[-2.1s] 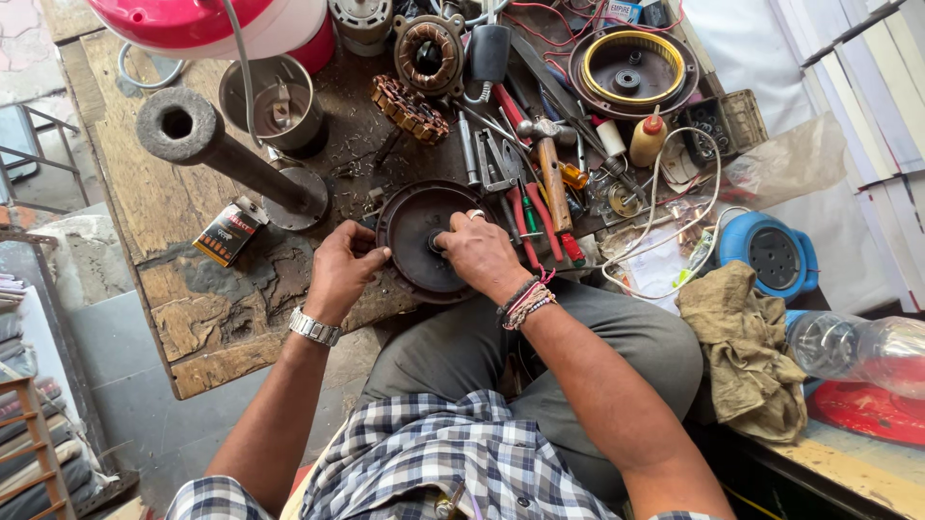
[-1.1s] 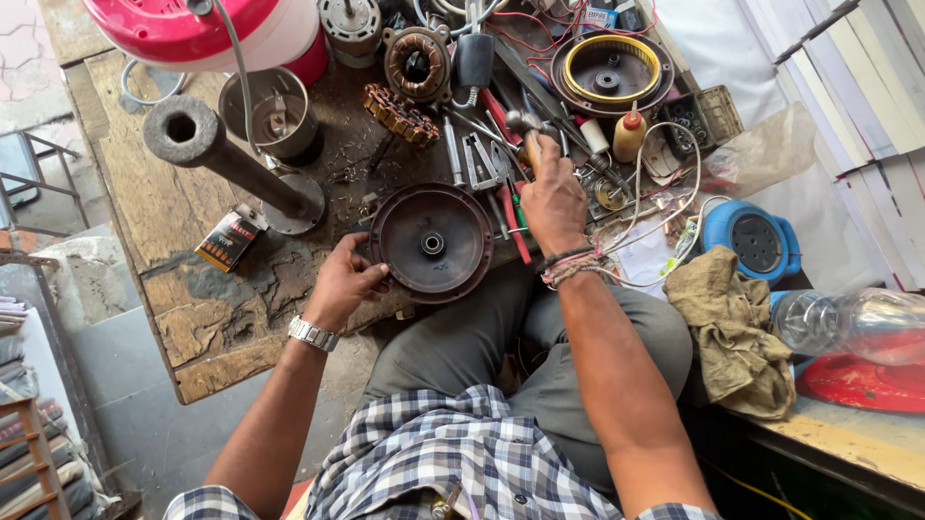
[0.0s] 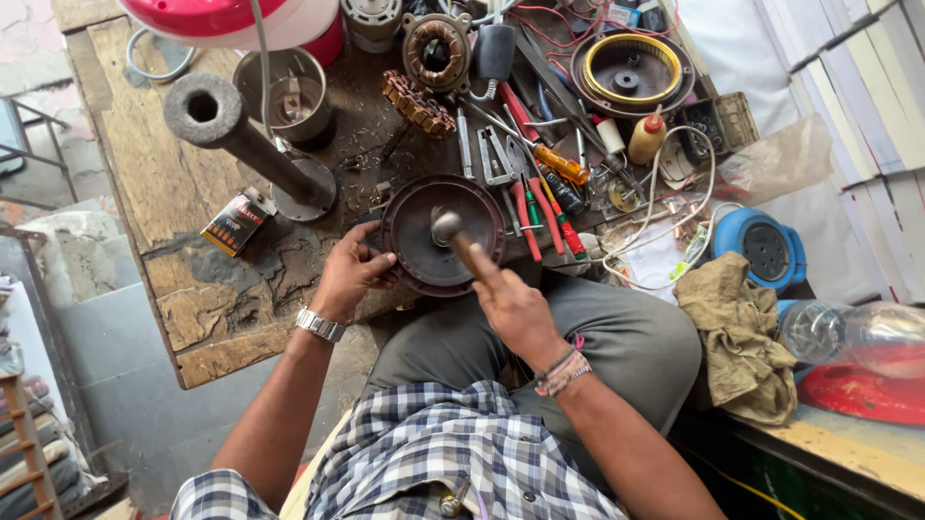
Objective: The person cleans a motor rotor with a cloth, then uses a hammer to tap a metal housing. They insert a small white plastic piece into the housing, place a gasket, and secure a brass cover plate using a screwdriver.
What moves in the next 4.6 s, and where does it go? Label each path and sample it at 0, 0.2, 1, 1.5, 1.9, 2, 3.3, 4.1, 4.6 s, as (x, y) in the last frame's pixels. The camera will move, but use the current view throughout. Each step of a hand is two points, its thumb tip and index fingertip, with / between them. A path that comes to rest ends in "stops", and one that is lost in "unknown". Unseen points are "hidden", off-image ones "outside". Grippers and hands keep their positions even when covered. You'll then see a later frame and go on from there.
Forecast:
wooden-handled hammer: (467, 253) (460, 247) (462, 251) (468, 241) (468, 245) (471, 233) (463, 250) (593, 171) (579, 171)
round brass cover plate with dark inside: (442, 235) (439, 231) (439, 239) (439, 231) (438, 233) (438, 229) (439, 236) (432, 231) (421, 242)
left hand: (389, 256)/(378, 223) (388, 254)/(377, 222) (387, 255)/(375, 221) (388, 253)/(379, 218) (388, 254)/(376, 215) (389, 253)/(376, 216) (387, 256)/(375, 216) (387, 257)/(368, 213) (377, 274)/(377, 239)
right hand: (472, 285)/(477, 240) (475, 289)/(479, 246) (474, 279)/(474, 236) (479, 277)/(482, 236) (481, 271)/(481, 234) (488, 270)/(490, 233) (473, 273)/(470, 241) (603, 194)/(617, 159) (566, 210)/(574, 174)

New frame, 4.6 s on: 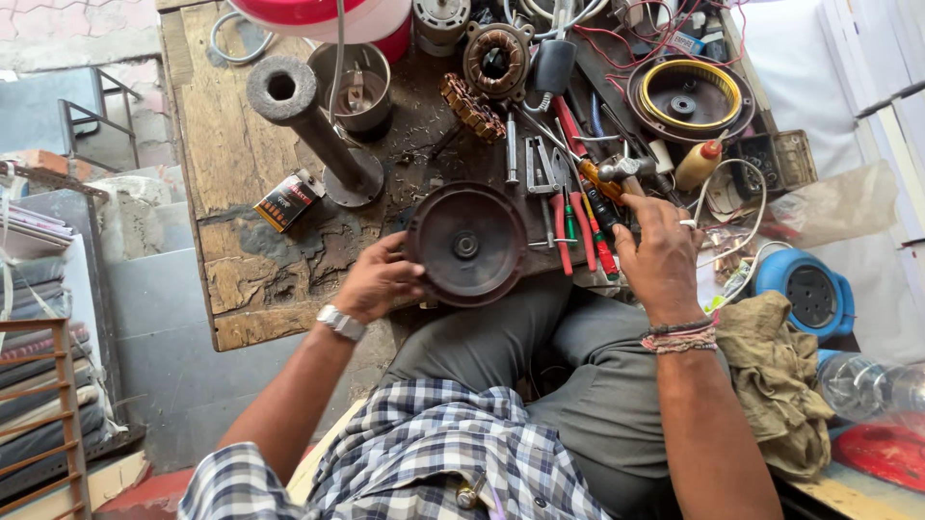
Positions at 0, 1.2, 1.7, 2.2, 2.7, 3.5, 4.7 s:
wooden-handled hammer: (633, 192) (660, 200) stops
round brass cover plate with dark inside: (465, 244) (355, 250) stops
dark round motor housing with yellow ring: (689, 100) (689, 100) (695, 96) (515, 239) (514, 214) (570, 206) (563, 206)
left hand: (420, 270)/(424, 236) (663, 125)/(660, 140) (666, 112)/(657, 110) (464, 267)/(459, 255) (474, 239)/(474, 228) (449, 191)/(452, 172) (472, 197)/(472, 194)
right hand: (615, 229)/(628, 194) (600, 248)/(602, 239) (602, 253)/(605, 243) (602, 258)/(612, 245) (584, 228)/(588, 223) (580, 233)/(582, 222) (592, 220)/(594, 212)

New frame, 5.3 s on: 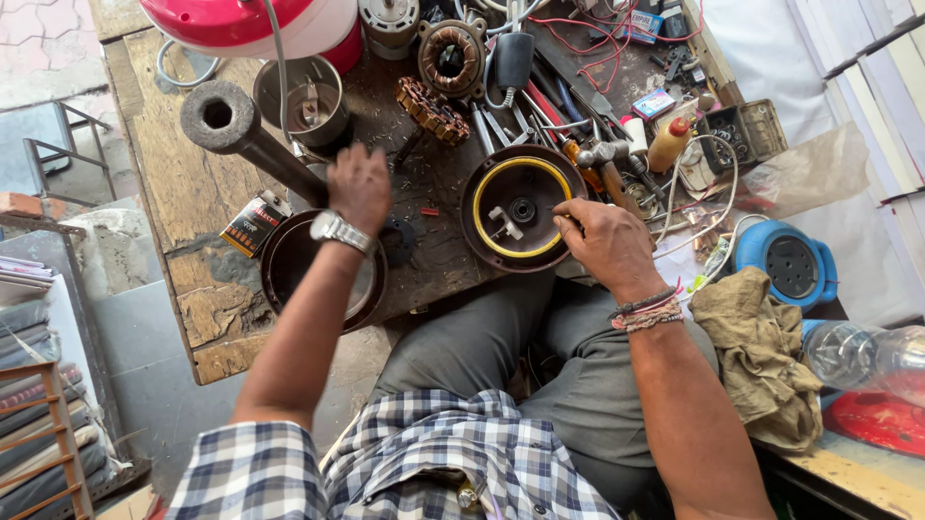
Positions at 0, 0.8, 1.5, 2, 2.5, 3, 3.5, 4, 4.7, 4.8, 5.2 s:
left hand: (378, 162)/(377, 170) (380, 176)/(381, 183) (452, 235)/(455, 230) (381, 198)/(382, 204) (378, 203)/(376, 206) (484, 173)/(478, 173) (454, 246)/(446, 243) (508, 187)/(508, 201) (377, 175)/(386, 166) (377, 203)/(359, 223) (408, 285)/(384, 262)
right hand: (557, 219)/(559, 210) (558, 222)/(561, 215) (557, 224)/(561, 217) (557, 227)/(562, 220) (558, 229)/(560, 223) (563, 229)/(567, 222) (572, 221)/(576, 210) (573, 221)/(577, 210) (580, 225)/(589, 202) (579, 227)/(591, 204) (572, 231)/(581, 214)

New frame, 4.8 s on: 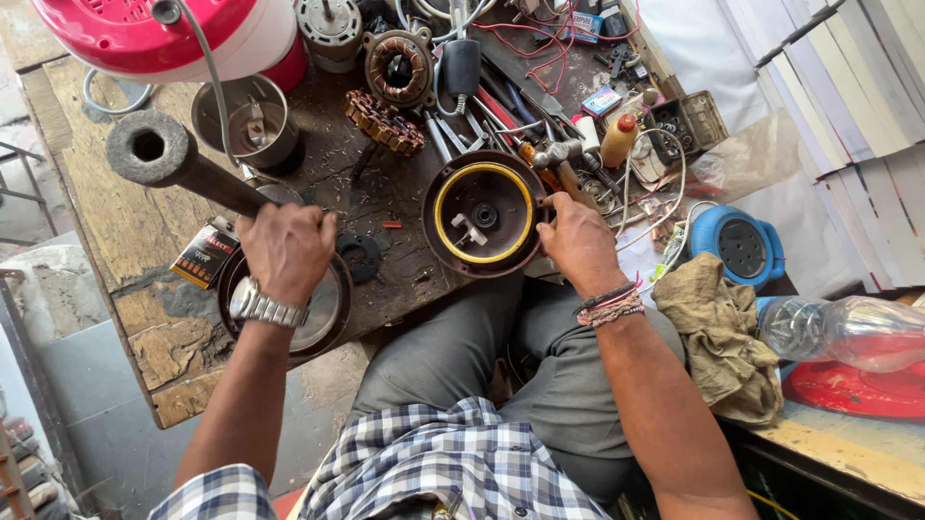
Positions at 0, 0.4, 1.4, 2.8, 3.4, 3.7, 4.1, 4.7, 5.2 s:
round brass cover plate with dark inside: (285, 296) (285, 296) (285, 296) (278, 288) (437, 223) (449, 229) (474, 242) (477, 214) (479, 214)
dark round motor housing with yellow ring: (484, 214) (484, 214) (489, 214) (479, 211) (513, 185) (513, 185) (513, 185) hidden hidden
left hand: (335, 219)/(318, 241) (375, 300)/(348, 279) (468, 195)/(469, 200) (329, 290)/(308, 285) (374, 229)/(385, 200) (386, 231)/(397, 216) (423, 277)/(423, 263) (449, 263)/(432, 249) (426, 230)/(411, 216)
right hand: (540, 227)/(550, 203) (533, 231)/(541, 214) (530, 220)/(537, 214) (530, 219)/(537, 214) (507, 217)/(486, 213) (511, 229)/(504, 209) (529, 210)/(531, 181) (532, 191)/(520, 158) (541, 186)/(547, 173)

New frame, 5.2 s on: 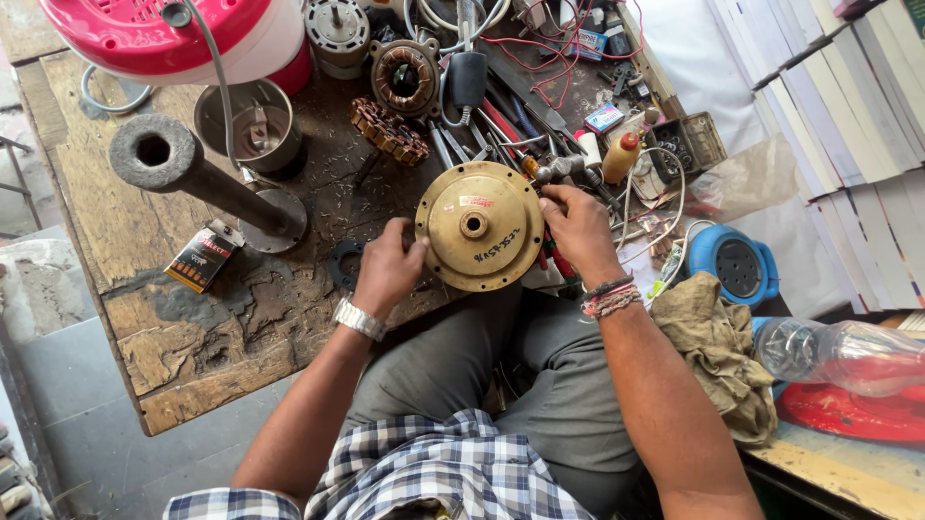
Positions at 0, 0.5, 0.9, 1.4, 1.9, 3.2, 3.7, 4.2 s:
left hand: (425, 242)/(410, 227) (416, 221)/(414, 202) (410, 219)/(404, 191) (415, 221)/(410, 197) (420, 234)/(413, 207) (405, 225)/(403, 214) (409, 232)/(406, 213) (414, 242)/(404, 222)
right hand: (542, 202)/(547, 188) (528, 217)/(521, 209) (525, 222)/(518, 204) (524, 220)/(517, 202) (484, 237)/(529, 177) (532, 202)/(529, 213) (530, 215)/(531, 220) (529, 219)/(532, 221)

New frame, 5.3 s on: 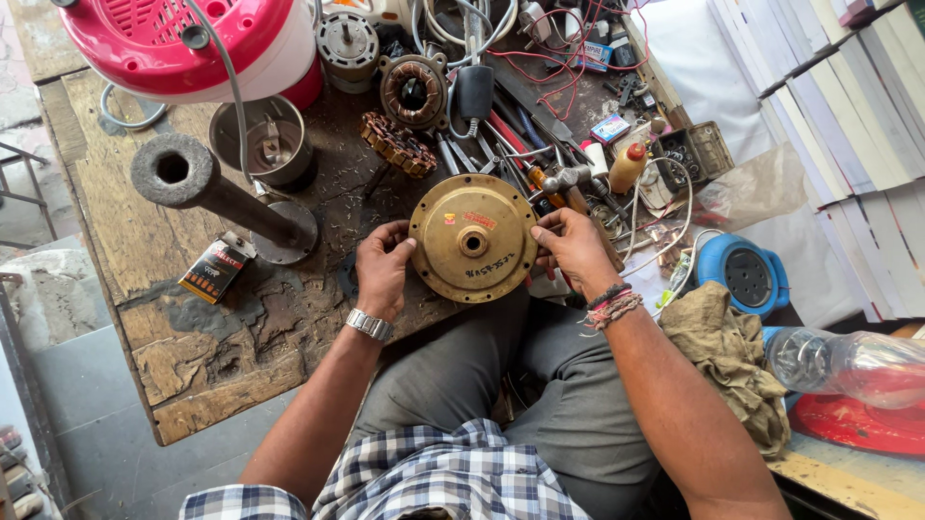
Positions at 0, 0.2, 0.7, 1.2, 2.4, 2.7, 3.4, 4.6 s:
left hand: (413, 239)/(411, 224) (413, 240)/(410, 226) (415, 240)/(413, 227) (419, 233)/(413, 218) (426, 235)/(418, 216) (425, 230)/(416, 213) (427, 210)/(420, 199) (429, 209)/(429, 194)

